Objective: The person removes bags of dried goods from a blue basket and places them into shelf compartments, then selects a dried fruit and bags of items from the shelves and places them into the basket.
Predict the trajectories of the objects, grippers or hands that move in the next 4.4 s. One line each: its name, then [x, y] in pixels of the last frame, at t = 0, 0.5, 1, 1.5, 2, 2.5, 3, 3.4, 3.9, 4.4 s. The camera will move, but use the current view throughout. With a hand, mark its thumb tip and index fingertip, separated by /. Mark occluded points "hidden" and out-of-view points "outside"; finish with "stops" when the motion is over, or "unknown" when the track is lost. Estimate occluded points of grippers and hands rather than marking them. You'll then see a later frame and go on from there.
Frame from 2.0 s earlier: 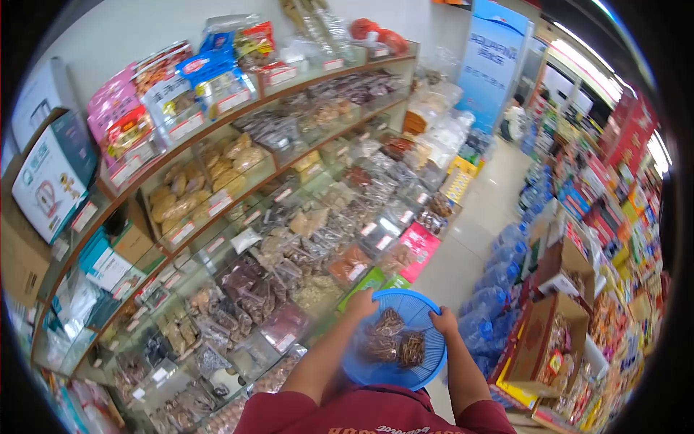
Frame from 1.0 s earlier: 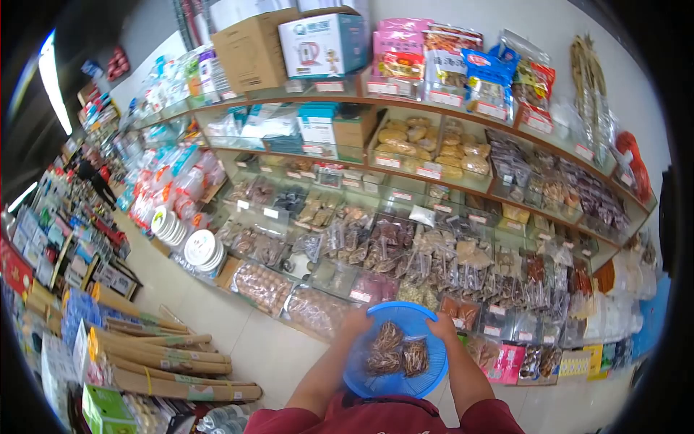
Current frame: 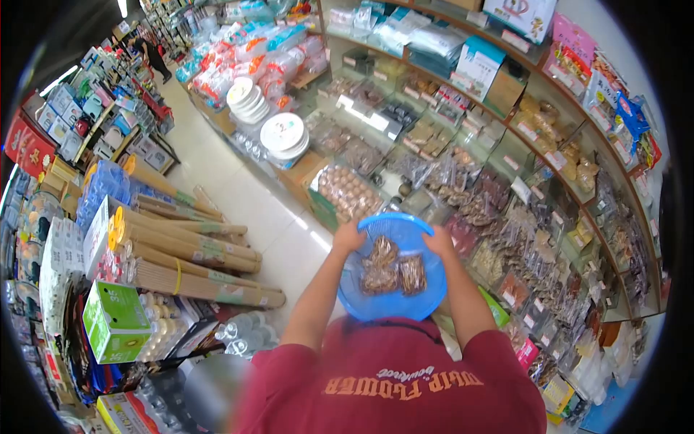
round blue plastic basket: [391, 269] [351, 241] [360, 206] [357, 203] [343, 179] [348, 176] [363, 182] [365, 183] [369, 181] [373, 184]
clear bag of brown dried goods: [378, 279] [341, 253] [346, 215] [345, 210] [336, 186] [335, 170] [340, 132] [328, 113] [335, 129] [341, 136]
clear bag of brown dried goods: [383, 252] [337, 227] [348, 191] [346, 192] [341, 169] [346, 163] [365, 169] [362, 171] [367, 169] [373, 171]
clear bag of brown dried sticks: [412, 273] [371, 237] [377, 208] [373, 203] [361, 180] [363, 180] [370, 190] [374, 191] [377, 189] [381, 190]
left hand: [365, 234]/[358, 225] [314, 216]/[306, 213] [330, 173]/[321, 170] [328, 174]/[318, 173] [337, 166]/[337, 149] [337, 179]/[348, 166] [337, 143]/[336, 123] [332, 122]/[321, 105] [330, 141]/[327, 129] [340, 141]/[340, 135]
right hand: [423, 234]/[428, 233] [368, 200]/[374, 197] [381, 176]/[387, 178] [395, 212]/[398, 220] [376, 196]/[379, 195] [371, 200]/[372, 199] [375, 211]/[374, 211] [378, 213]/[377, 213] stops

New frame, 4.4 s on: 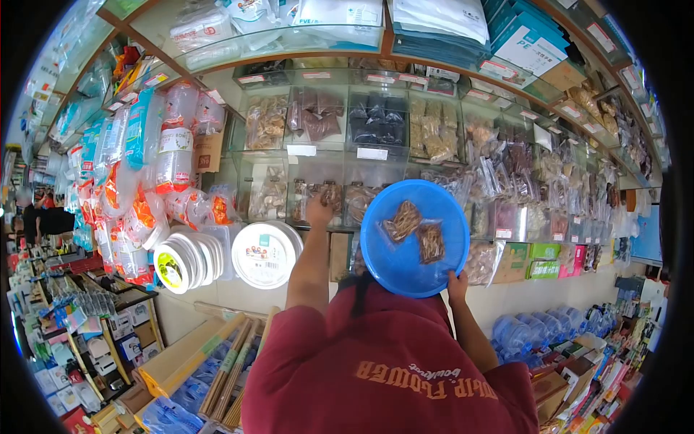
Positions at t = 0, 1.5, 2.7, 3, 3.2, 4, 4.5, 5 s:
round blue plastic basket: [415, 239] [403, 237] [414, 234] [411, 232] [411, 233] [387, 235] [404, 233] [421, 238]
clear bag of brown dried goods: [402, 221] [393, 234] [304, 196] stops
clear bag of brown dried sticks: [430, 242] [424, 239] [429, 239] [428, 237] [426, 236] [410, 232] [401, 235] [326, 202]
left hand: [332, 204]/[322, 193] [390, 249]/[377, 226] [310, 208]/[295, 206] [321, 215]/[308, 211] [321, 213]/[310, 209] [400, 227]/[411, 216] [393, 248]/[397, 218] [318, 217]/[315, 193]
right hand: [450, 271]/[447, 268] [444, 266]/[443, 266] [449, 270]/[447, 268] [448, 267]/[445, 267] [447, 267]/[445, 267] [432, 263]/[431, 259] [447, 260]/[444, 260] [459, 267]/[456, 267]

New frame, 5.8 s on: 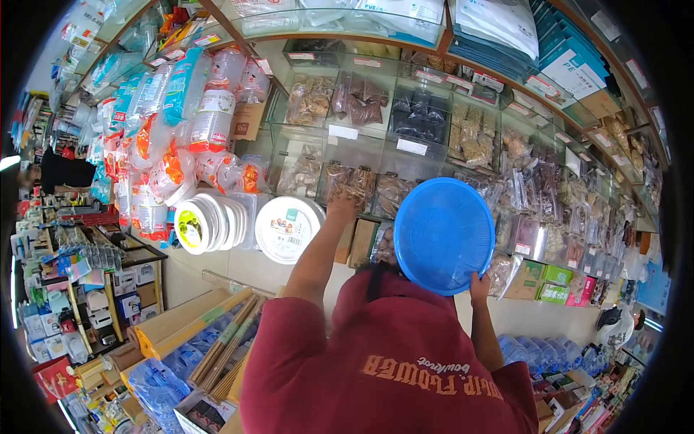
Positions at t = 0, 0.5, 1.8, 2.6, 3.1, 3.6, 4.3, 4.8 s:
round blue plastic basket: [444, 235] [442, 235] [490, 286] [489, 274] [495, 269] stops
left hand: [352, 216]/[353, 202] [365, 231]/[359, 215] [453, 288]/[441, 272] [460, 264]/[454, 257] [468, 257]/[463, 247] [466, 255]/[460, 247] [469, 251]/[461, 248] [472, 250]/[463, 251]
right hand: [474, 271]/[471, 272] [472, 272]/[471, 273] [509, 294]/[530, 287] [514, 273]/[514, 278] [520, 274]/[520, 275] stops

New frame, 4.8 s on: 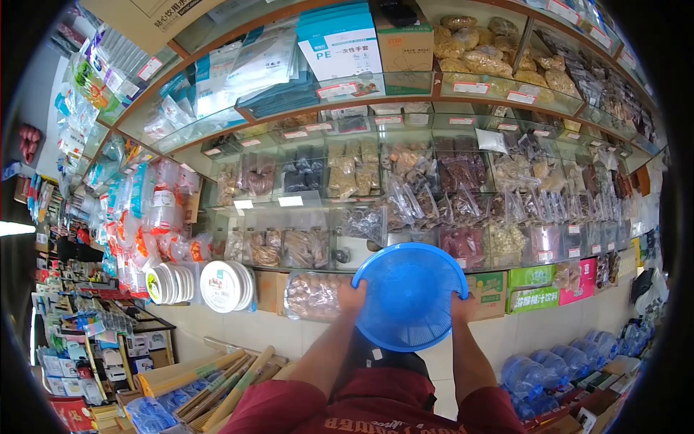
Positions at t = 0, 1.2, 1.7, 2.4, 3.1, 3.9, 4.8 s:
round blue plastic basket: [410, 296] [409, 296] [409, 296] [409, 296] [420, 290] [364, 309] [359, 341]
left hand: [362, 280]/[357, 282] [363, 280]/[357, 283] [362, 280]/[357, 282] [363, 280]/[354, 278] [316, 385]/[314, 379] outside outside
right hand: [455, 292]/[462, 296] [455, 293]/[462, 296] [455, 293]/[462, 297] [454, 292]/[461, 294] [450, 323]/[453, 312] [398, 339]/[404, 330] [380, 379]/[383, 374]

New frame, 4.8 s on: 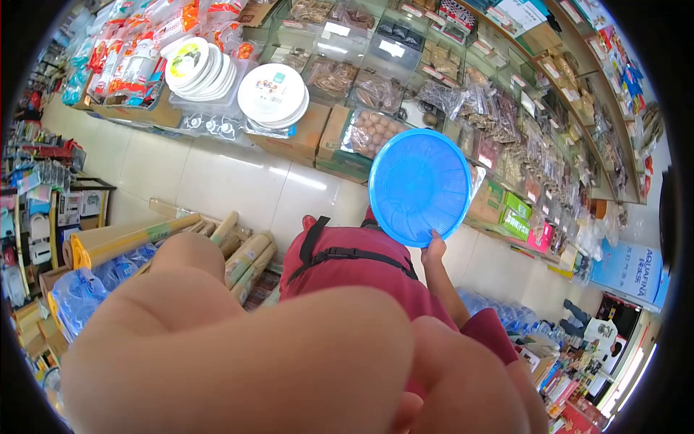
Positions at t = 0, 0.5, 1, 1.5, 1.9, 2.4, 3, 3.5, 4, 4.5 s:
round blue plastic basket: [420, 188] [413, 188] [410, 184] [431, 160] [448, 147] [445, 140] [438, 137] [416, 130] [403, 129] [421, 137]
left hand: [381, 357]/[418, 374] [323, 376]/[353, 400] [397, 353]/[445, 363] [551, 252]/[582, 207] [567, 211]/[598, 205] [567, 205]/[592, 204] [540, 102]/[569, 105] [383, 65]/[400, 59] [355, 91]/[369, 82] [338, 125]/[333, 126]
right hand: [434, 229]/[431, 228] [426, 231]/[425, 229] [429, 227]/[428, 224] [453, 198]/[450, 196] [469, 184]/[468, 182] [468, 174]/[466, 171] [460, 175]/[460, 172] [442, 167]/[440, 166] [431, 166]/[428, 166] [436, 175]/[433, 177]

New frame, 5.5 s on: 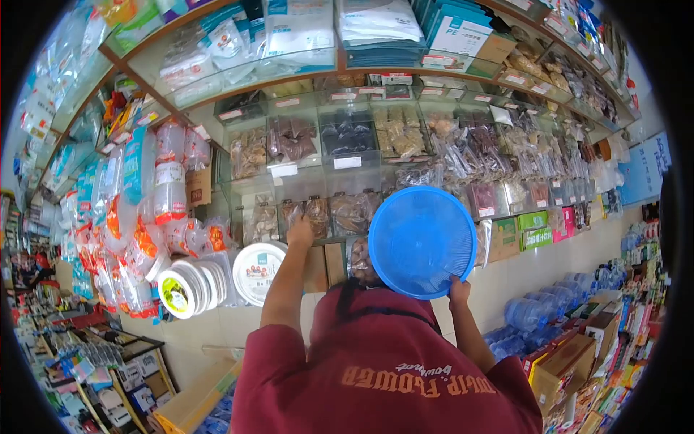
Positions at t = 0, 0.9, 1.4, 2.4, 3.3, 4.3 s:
round blue plastic basket: [423, 242] [411, 238] [407, 237] [414, 238] [409, 234] [429, 267]
clear bag of brown dried goods: [293, 212] [293, 212] [293, 212] [294, 210] [345, 209] [410, 274]
clear bag of brown dried sticks: [308, 227] [297, 209] [401, 250] [405, 254] [398, 247] [437, 285]
left hand: [310, 229]/[308, 221] [299, 213]/[298, 212] [387, 237]/[387, 224] [307, 218]/[283, 218] [349, 233]/[330, 217] [305, 224]/[309, 226]
right hand: [452, 276]/[449, 278] [443, 272]/[440, 275] [439, 268]/[437, 270] [445, 271]/[443, 272] [441, 265]/[439, 267] [454, 304]/[453, 303]

